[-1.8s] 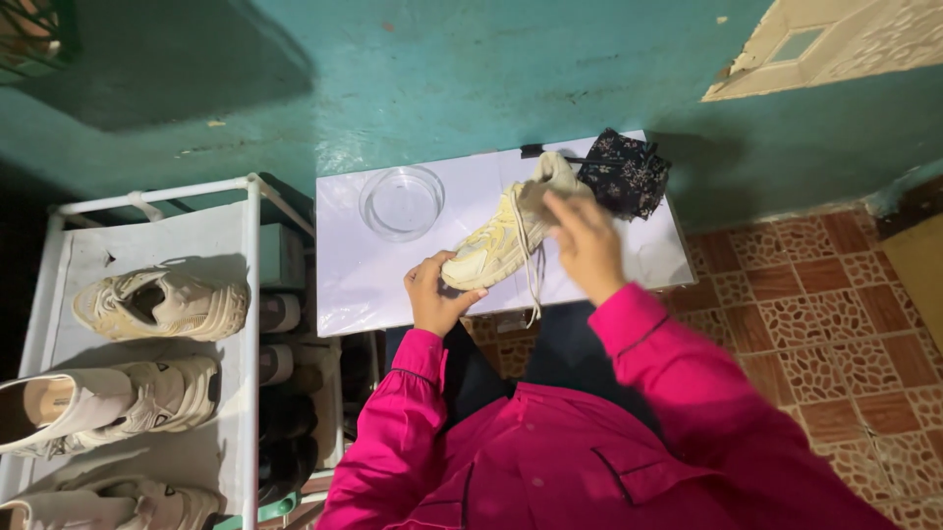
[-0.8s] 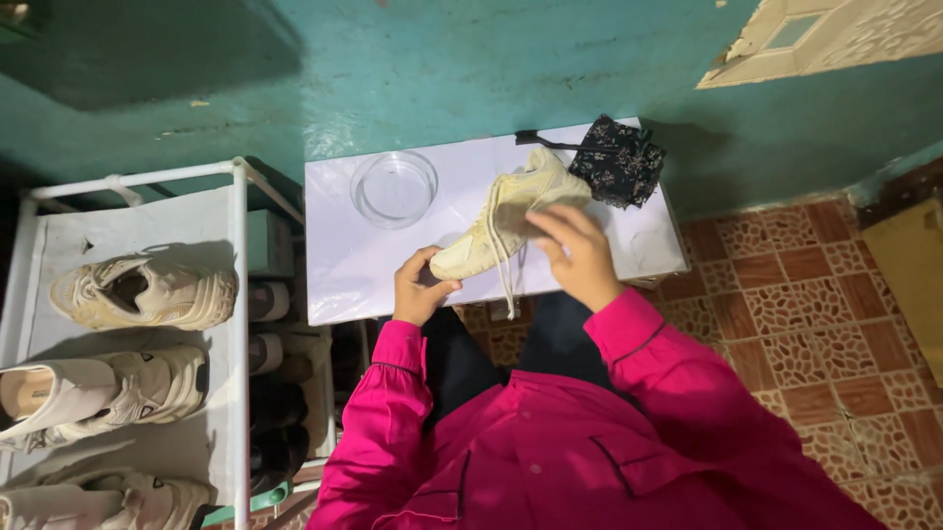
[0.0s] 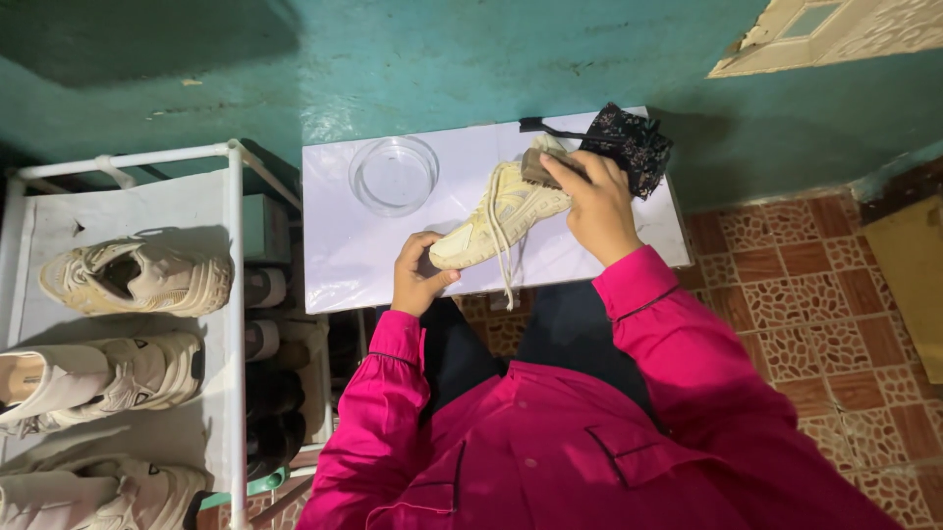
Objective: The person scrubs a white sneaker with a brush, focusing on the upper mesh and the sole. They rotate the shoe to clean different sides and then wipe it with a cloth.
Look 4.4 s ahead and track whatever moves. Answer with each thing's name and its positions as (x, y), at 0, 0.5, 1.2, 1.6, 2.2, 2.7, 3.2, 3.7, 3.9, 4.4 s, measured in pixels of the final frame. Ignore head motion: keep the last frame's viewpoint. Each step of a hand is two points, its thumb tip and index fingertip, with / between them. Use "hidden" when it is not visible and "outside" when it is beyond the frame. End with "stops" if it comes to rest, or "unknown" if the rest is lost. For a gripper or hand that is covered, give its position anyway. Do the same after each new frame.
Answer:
white sneaker with yellowish mesh: (502, 211) (500, 212) (507, 200) (504, 200) (504, 197) (499, 201) (506, 196) (498, 203) (498, 203) (509, 192)
small brown scrub brush: (545, 168) (544, 160) (489, 229) (517, 210) (558, 152) (539, 162) (541, 166) (545, 168) stops
left hand: (464, 272)/(444, 240) (464, 271)/(444, 239) (463, 268)/(443, 237) (458, 264)/(443, 235) (458, 261)/(445, 236) (457, 259)/(441, 232) (516, 262)/(507, 236) (432, 251)/(417, 249) (407, 255)/(393, 241) (487, 201)/(467, 166)
right hand: (570, 186)/(545, 162) (525, 176)/(535, 145) (501, 233)/(472, 226) (530, 215)/(503, 206) (568, 169)/(548, 143) (544, 175)/(522, 159) (543, 178)/(525, 159) (552, 182)/(530, 162) (552, 181)/(531, 163) (538, 188)/(536, 165)

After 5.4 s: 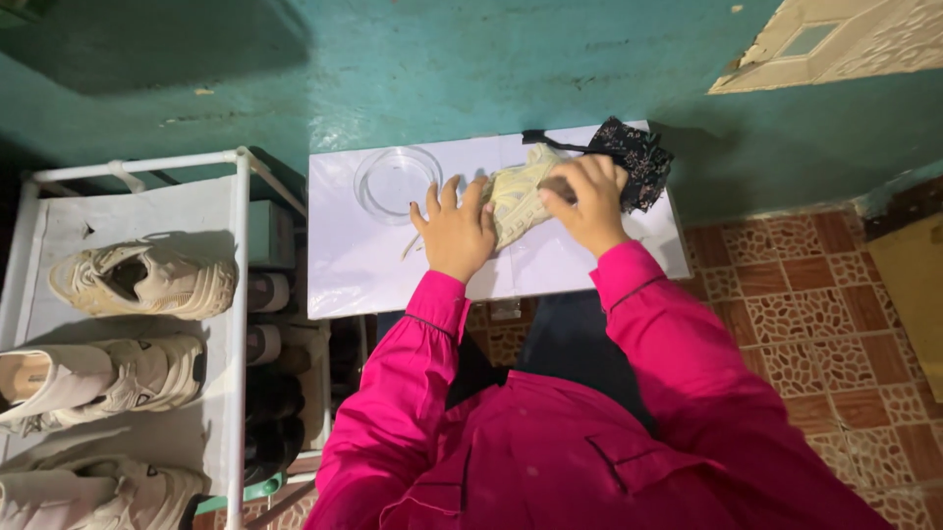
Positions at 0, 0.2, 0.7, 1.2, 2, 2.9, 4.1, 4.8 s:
small brown scrub brush: (560, 190) (533, 213) (544, 189) (542, 202) (560, 179) (558, 175) (558, 182) (556, 184)
left hand: (489, 208)/(484, 181) (491, 206)/(491, 181) (497, 208)/(491, 170) (498, 200)/(500, 189) stops
right hand: (538, 193)/(550, 178) (514, 227)/(520, 207) (523, 194)/(534, 178) (519, 210)/(529, 193) (540, 183)/(551, 169) stops

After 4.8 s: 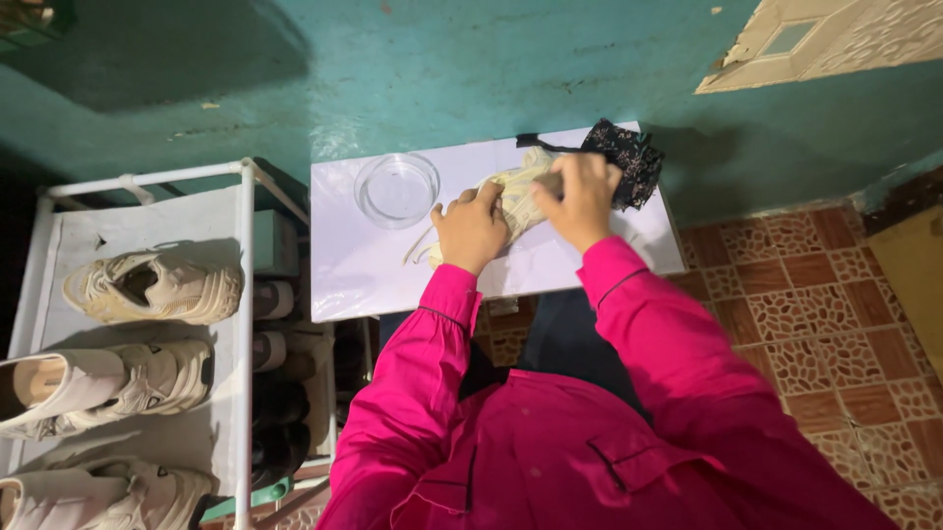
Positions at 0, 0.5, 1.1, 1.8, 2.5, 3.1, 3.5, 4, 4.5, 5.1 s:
white sneaker with yellowish mesh: (511, 203) (510, 200) (513, 198) (527, 193) (530, 202) (528, 235) (532, 243) (529, 249) (561, 85) (517, 185)
small brown scrub brush: (553, 185) (540, 210) (536, 214) (610, 206) stops
left hand: (499, 205)/(501, 193) (498, 204)/(501, 192) (496, 203)/(500, 191) (514, 202)/(512, 177) (541, 164)/(533, 142) (564, 174)/(559, 162) (554, 163)/(551, 149) (541, 162)/(542, 164) (549, 109)/(544, 117) (510, 248)/(526, 239)
right hand: (533, 188)/(554, 170) (523, 213)/(543, 194) (519, 221)/(537, 202) (596, 201)/(616, 193) (594, 200)/(616, 193) (603, 196)/(623, 189) stops

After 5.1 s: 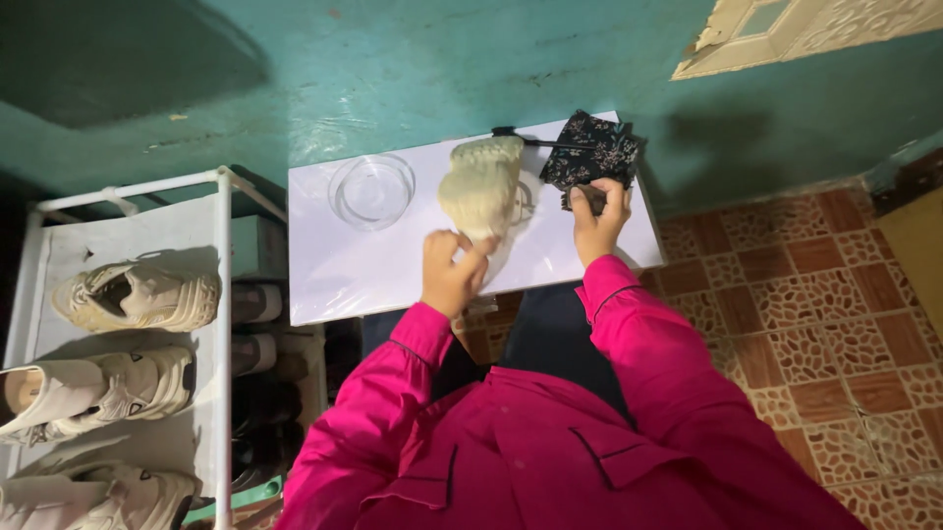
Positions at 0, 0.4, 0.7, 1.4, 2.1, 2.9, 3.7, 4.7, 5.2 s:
white sneaker with yellowish mesh: (482, 185) (491, 199) (482, 202) (485, 176) (497, 165) (495, 154) (497, 169) (456, 185) (484, 192)
small brown scrub brush: (588, 199) (588, 199) (589, 202) (530, 245) hidden hidden (472, 323) (501, 293) (521, 310)
left hand: (478, 250)/(493, 241) (484, 287)/(488, 278) (492, 272)/(451, 275) (478, 200)/(409, 193) (479, 190)/(417, 174) (477, 164)/(414, 156) (474, 195)/(414, 181) (453, 238)/(398, 183) (489, 247)/(463, 192)
right hand: (577, 189)/(595, 184) (577, 190)/(595, 184) (576, 192)/(594, 187) (503, 246)/(519, 201) (459, 258)/(404, 283) (521, 233)/(522, 208) (473, 342)/(478, 331) (470, 269)/(476, 233) (424, 313)/(442, 299)

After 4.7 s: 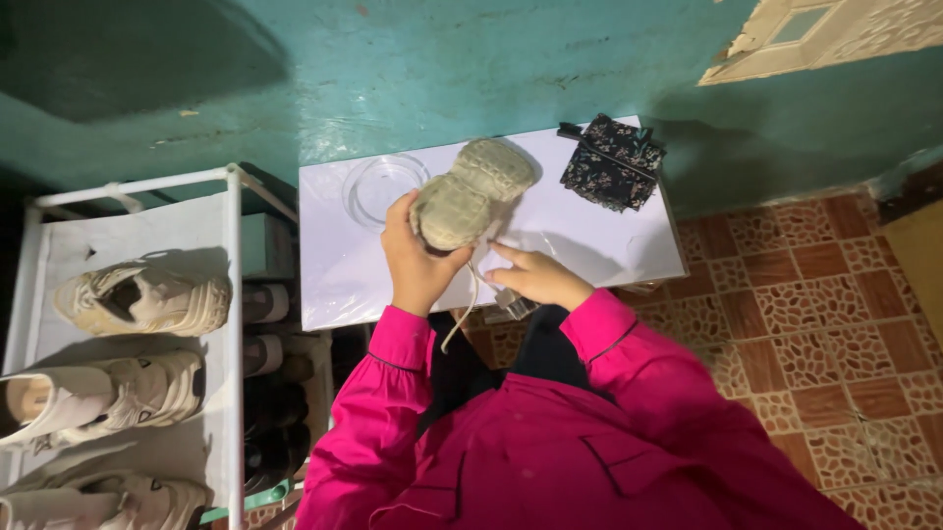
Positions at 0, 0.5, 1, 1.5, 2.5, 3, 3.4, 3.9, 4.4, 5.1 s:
white sneaker with yellowish mesh: (473, 193) (503, 202) (508, 201) (516, 210) (495, 209) stops
small brown scrub brush: (514, 302) (534, 320) (554, 338) (599, 304) (551, 221) (525, 181) (525, 194) (529, 229) (525, 252) (533, 260)
left hand: (468, 246)/(415, 190) (505, 257)/(484, 202) (502, 276)/(500, 241) (480, 217)/(468, 196) (496, 250)/(496, 212) (495, 252)/(497, 215) (527, 304)/(491, 217) (534, 307)/(490, 221) (529, 306)/(492, 226) (522, 292)/(491, 227)
right hand: (484, 278)/(489, 240) (436, 321)/(452, 305) (515, 315)/(518, 313) (589, 274)/(579, 265) (556, 224)/(561, 192) (523, 190)/(528, 160) (530, 199)/(533, 172) (531, 237)/(537, 205) (531, 260)/(529, 229) (538, 274)/(536, 241)

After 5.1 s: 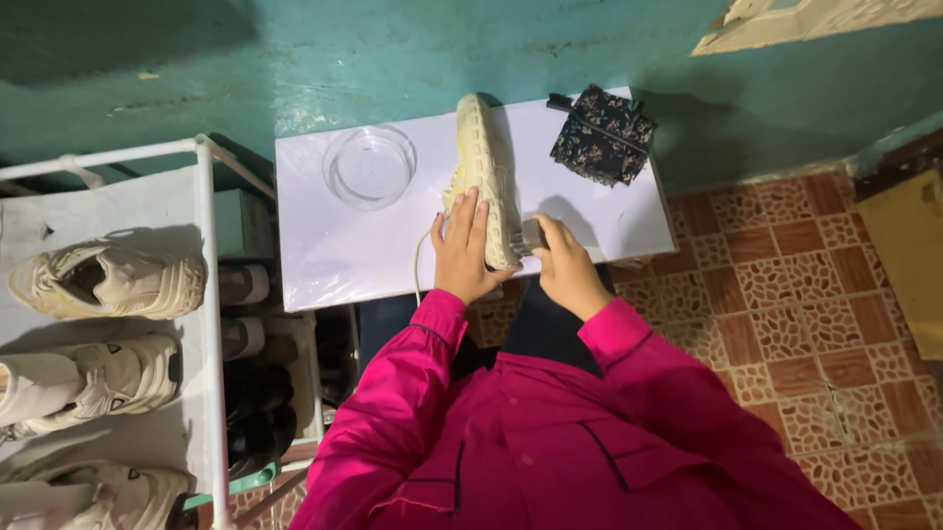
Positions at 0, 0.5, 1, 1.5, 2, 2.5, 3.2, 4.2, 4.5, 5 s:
small brown scrub brush: (529, 236) (521, 227) (512, 236) (506, 257) (506, 248) (507, 250) (518, 235) stops
right hand: (534, 250)/(532, 216) (524, 242)/(519, 209) (521, 247)/(507, 219) (520, 259)/(505, 231) (521, 253)/(510, 223) (516, 259)/(511, 225) (520, 243)/(520, 210) (517, 245)/(522, 207) stops

